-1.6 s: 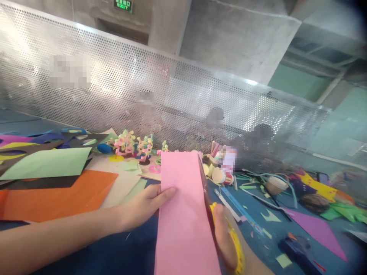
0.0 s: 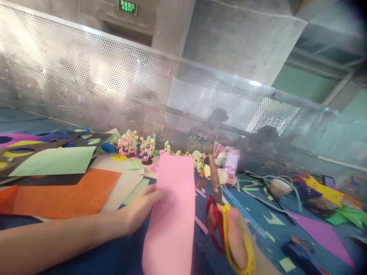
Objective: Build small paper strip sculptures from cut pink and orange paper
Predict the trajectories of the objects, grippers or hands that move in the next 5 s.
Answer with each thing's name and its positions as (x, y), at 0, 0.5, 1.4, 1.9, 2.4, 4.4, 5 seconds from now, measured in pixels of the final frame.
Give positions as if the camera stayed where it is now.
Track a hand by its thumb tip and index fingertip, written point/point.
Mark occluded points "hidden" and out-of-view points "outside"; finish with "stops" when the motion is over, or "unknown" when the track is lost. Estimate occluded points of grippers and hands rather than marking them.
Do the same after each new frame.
pink paper sheet: (171, 215) (115, 160) (102, 181) stops
red and yellow scissors: hidden (247, 199) (251, 205) (256, 211) stops
long pink paper strip: (201, 225) (201, 225) (201, 225) (211, 204) (219, 191) (248, 239) (248, 239)
orange paper stem on round brown base: (198, 186) (198, 186) (198, 186) (193, 196) (192, 196) (192, 198) (190, 200)
dark blue glue gun: (299, 254) (299, 254) (299, 254) (299, 254) (299, 254) (304, 256) (323, 238)
left hand: (166, 192)/(170, 193) (125, 151)/(118, 155) (169, 179)/(169, 182) (196, 207)/(194, 214) (197, 193)/(196, 191) stops

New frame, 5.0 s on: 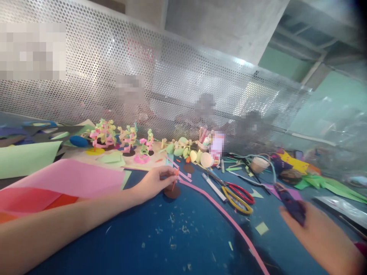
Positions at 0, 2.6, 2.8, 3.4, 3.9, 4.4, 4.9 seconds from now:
long pink paper strip: (227, 215) (227, 215) (227, 215) (227, 215) (227, 215) (186, 181) (219, 215)
dark blue glue gun: (291, 205) (207, 183) (206, 182) (291, 185) (271, 214) (262, 212) (262, 212)
right hand: (279, 208)/(284, 212) (201, 188)/(202, 194) (200, 188)/(198, 193) (269, 188)/(271, 206) (275, 221)/(274, 213) (186, 187)/(187, 185) (184, 176)/(181, 177)

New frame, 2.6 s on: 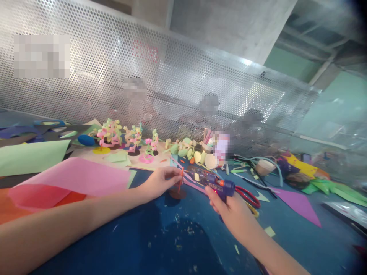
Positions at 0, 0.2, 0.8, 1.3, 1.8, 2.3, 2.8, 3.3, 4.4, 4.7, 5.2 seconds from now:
long pink paper strip: (198, 189) (198, 189) (198, 189) (198, 189) (192, 181) (227, 217) (227, 216) (226, 215) (188, 177) (186, 176) (183, 176)
dark blue glue gun: (216, 184) (215, 183) (304, 189) (278, 219) (271, 217) stops
right hand: (207, 189)/(208, 195) (206, 189)/(204, 194) (279, 192)/(280, 210) (282, 226)/(281, 217) (191, 187)/(192, 186) (190, 176)/(187, 178) (188, 177)/(185, 176) (188, 178)/(184, 177) (186, 177)/(185, 178) stops

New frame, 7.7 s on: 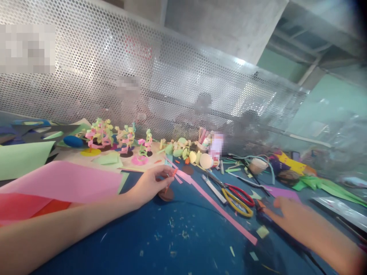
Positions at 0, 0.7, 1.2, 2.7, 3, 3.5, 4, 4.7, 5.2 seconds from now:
long pink paper strip: (217, 207) (217, 207) (184, 181) (181, 179) (181, 179) (216, 207) (213, 207) (209, 203) (208, 202)
dark blue glue gun: (270, 219) (239, 209) (201, 195) (196, 189) (196, 190) (274, 197) (271, 206) (266, 220) (266, 220)

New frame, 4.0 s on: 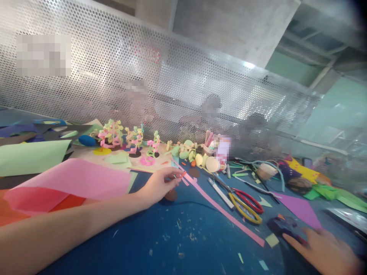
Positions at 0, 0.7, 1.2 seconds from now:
dark blue glue gun: (284, 212) (278, 226) (278, 226)

